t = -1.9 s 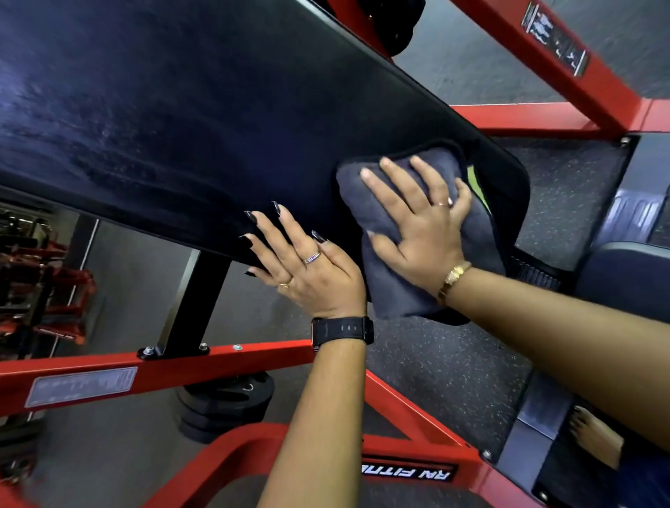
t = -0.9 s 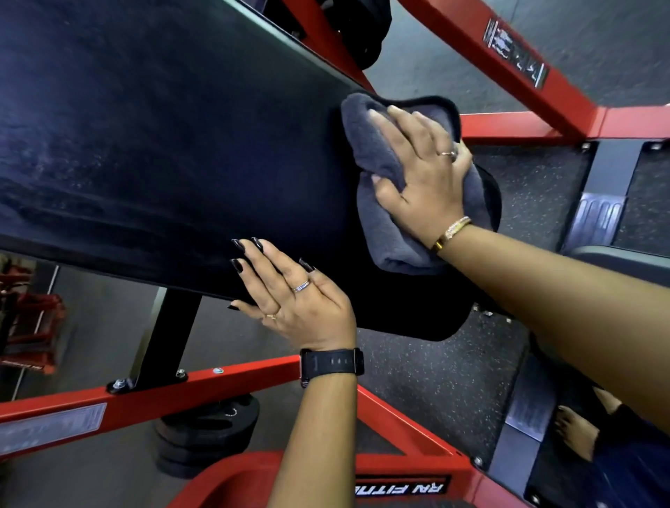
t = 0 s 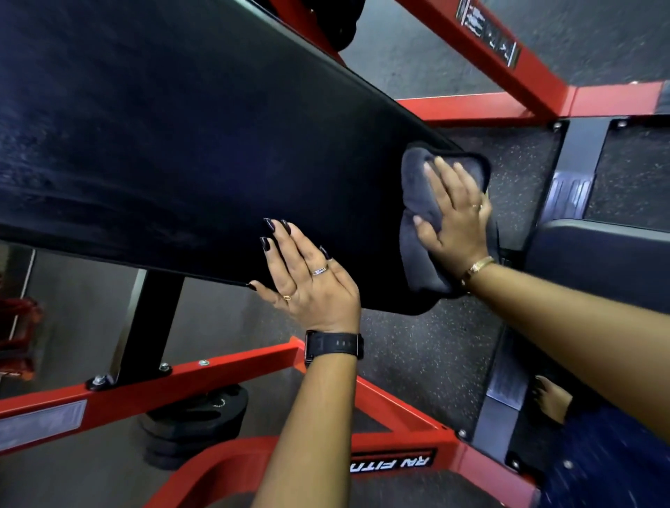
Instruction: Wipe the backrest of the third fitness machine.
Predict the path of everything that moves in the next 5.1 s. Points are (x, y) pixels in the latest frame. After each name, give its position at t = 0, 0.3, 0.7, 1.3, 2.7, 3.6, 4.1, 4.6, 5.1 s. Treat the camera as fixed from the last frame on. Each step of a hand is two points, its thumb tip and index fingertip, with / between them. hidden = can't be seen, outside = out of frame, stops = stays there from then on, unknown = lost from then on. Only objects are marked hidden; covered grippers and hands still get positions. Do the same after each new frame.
gray microfiber towel: (448, 220) (430, 288) (417, 282) (375, 164) (445, 241) (365, 217) (307, 203) (158, 107) (21, 43)
left hand: (318, 255)/(280, 226) (319, 256)/(283, 225) (316, 254)/(281, 224) (290, 237)/(265, 197) (322, 252)/(297, 215) (221, 232)/(186, 190) outside outside outside
right hand: (416, 214)/(428, 165) (392, 290)/(401, 241) (378, 281)/(375, 230) (336, 163)/(330, 99) (418, 231)/(431, 186) (321, 229)/(300, 174) (261, 218)/(202, 168) (125, 167)/outside outside

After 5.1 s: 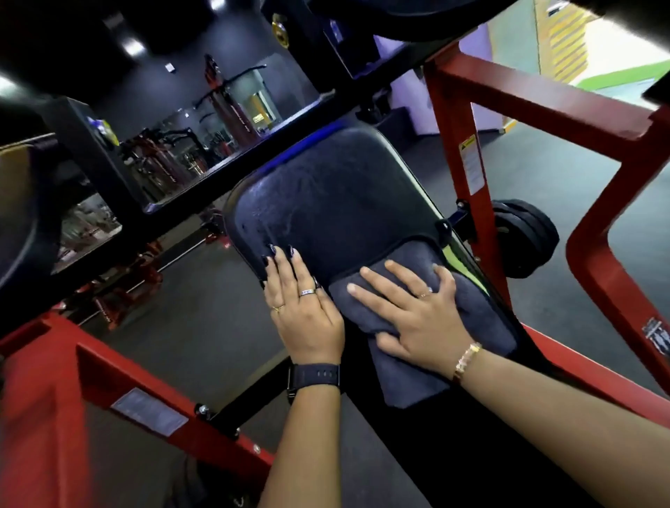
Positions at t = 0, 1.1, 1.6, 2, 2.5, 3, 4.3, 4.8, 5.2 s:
gray microfiber towel: (421, 319) (280, 191) (273, 203) (266, 198) (297, 250) (308, 279) (275, 238) (286, 204) (313, 182)
left hand: (311, 285)/(289, 252) (307, 287)/(281, 258) (312, 299)/(286, 270) (346, 355)/(310, 332) (368, 372)/(325, 349) (383, 409)/(346, 385) (315, 321)/(274, 297) (259, 265)/(224, 232) (249, 217)/(231, 183)
right hand: (376, 321)/(357, 276) (228, 217)/(203, 210) (228, 244)/(210, 238) (232, 232)/(205, 227) (290, 310)/(264, 307) (303, 339)/(280, 326) (254, 277)/(225, 262) (234, 208)/(209, 182) (263, 167)/(249, 143)

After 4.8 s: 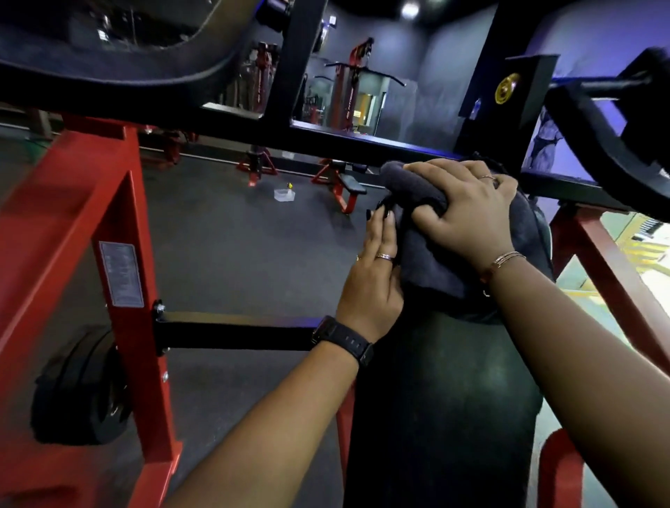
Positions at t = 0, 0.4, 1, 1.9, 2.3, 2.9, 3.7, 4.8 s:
gray microfiber towel: (466, 236) (491, 235) (517, 269) (521, 337) (519, 384) (526, 436) (527, 496) outside
left hand: (389, 259)/(386, 208) (420, 216)/(425, 176) (443, 217)/(447, 175) (511, 223)/(535, 191) (526, 242)/(549, 219) (550, 315)/(537, 307) (541, 371)/(528, 355) (538, 464)/(518, 445)
right hand: (424, 200)/(415, 161) (468, 189)/(466, 160) (515, 229)/(537, 192) (518, 296)/(550, 262) (514, 342)/(550, 312) (525, 383)/(561, 352) (527, 445)/(563, 408) outside

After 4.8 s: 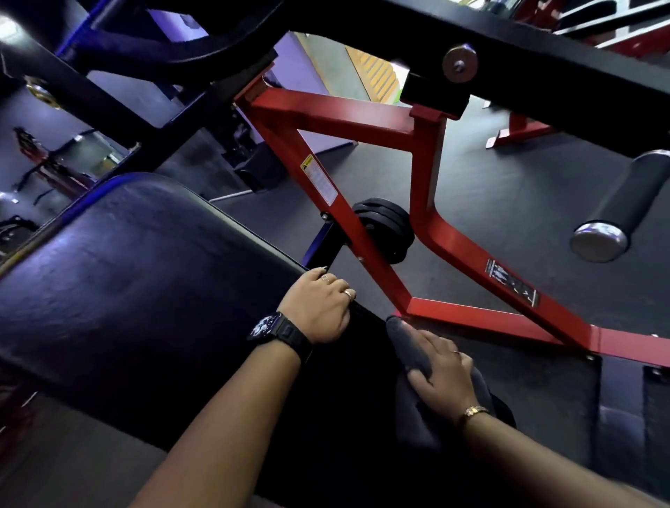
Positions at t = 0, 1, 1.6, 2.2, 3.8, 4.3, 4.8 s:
gray microfiber towel: (438, 390) (496, 443) (505, 476) (499, 503) outside outside (352, 504)
left hand: (353, 306)/(348, 303) (427, 354)/(412, 347) (468, 386)/(460, 369) (482, 400)/(471, 387) (467, 464)/(494, 444) (428, 453)/(448, 429) (275, 368)/(300, 334)
right hand: (408, 369)/(399, 319) (480, 401)/(473, 356) (502, 425)/(513, 398) (507, 452)/(530, 436) outside unknown

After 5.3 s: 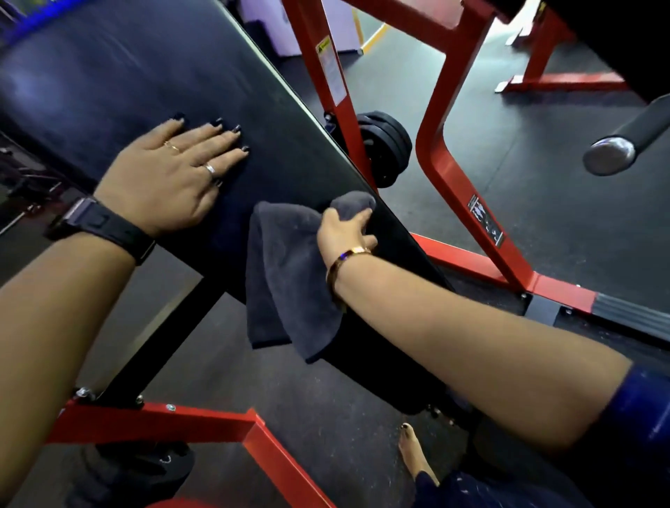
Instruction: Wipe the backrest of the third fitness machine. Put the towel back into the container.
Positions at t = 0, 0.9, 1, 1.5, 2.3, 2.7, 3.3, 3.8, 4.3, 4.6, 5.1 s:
gray microfiber towel: (301, 270) (267, 198) (240, 164) (168, 96) (185, 98) (222, 115) (352, 129) outside hidden hidden hidden
left hand: (220, 175)/(240, 139) (159, 147)/(157, 103) (150, 143)/(142, 98) (148, 180)/(87, 114) (137, 98)/(107, 105) (60, 53)/(32, 50) (121, 64)/(112, 57) (449, 208)/(354, 166) unknown
right hand: (334, 213)/(372, 212) (233, 128)/(244, 67) (191, 111)/(181, 35) (80, 64)/outside (147, 4)/outside (278, 27)/(274, 9) outside unknown

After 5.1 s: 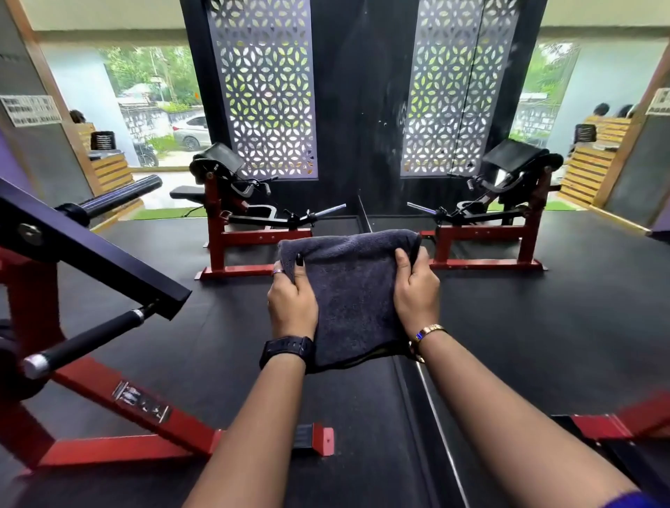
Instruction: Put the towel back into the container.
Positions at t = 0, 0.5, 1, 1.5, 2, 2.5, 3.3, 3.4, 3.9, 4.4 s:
gray microfiber towel: (352, 297) (330, 244) (309, 210) (306, 180) (269, 176) (200, 167) (118, 163) (110, 165) (30, 164) outside
left hand: (295, 259)/(286, 257) (292, 219)/(287, 225) (280, 190)/(275, 194) (283, 167)/(277, 172) (245, 164)/(243, 172) (178, 158)/(175, 164) (96, 154)/(85, 159) (85, 156)/(74, 163) (1, 155)/outside outside
right hand: (404, 250)/(407, 254) (363, 212)/(367, 219) (334, 183)/(336, 190) (324, 160)/(325, 167) (279, 155)/(280, 160) (210, 150)/(212, 156) (122, 146)/(120, 150) (111, 148)/(110, 153) (31, 147)/(35, 154) outside

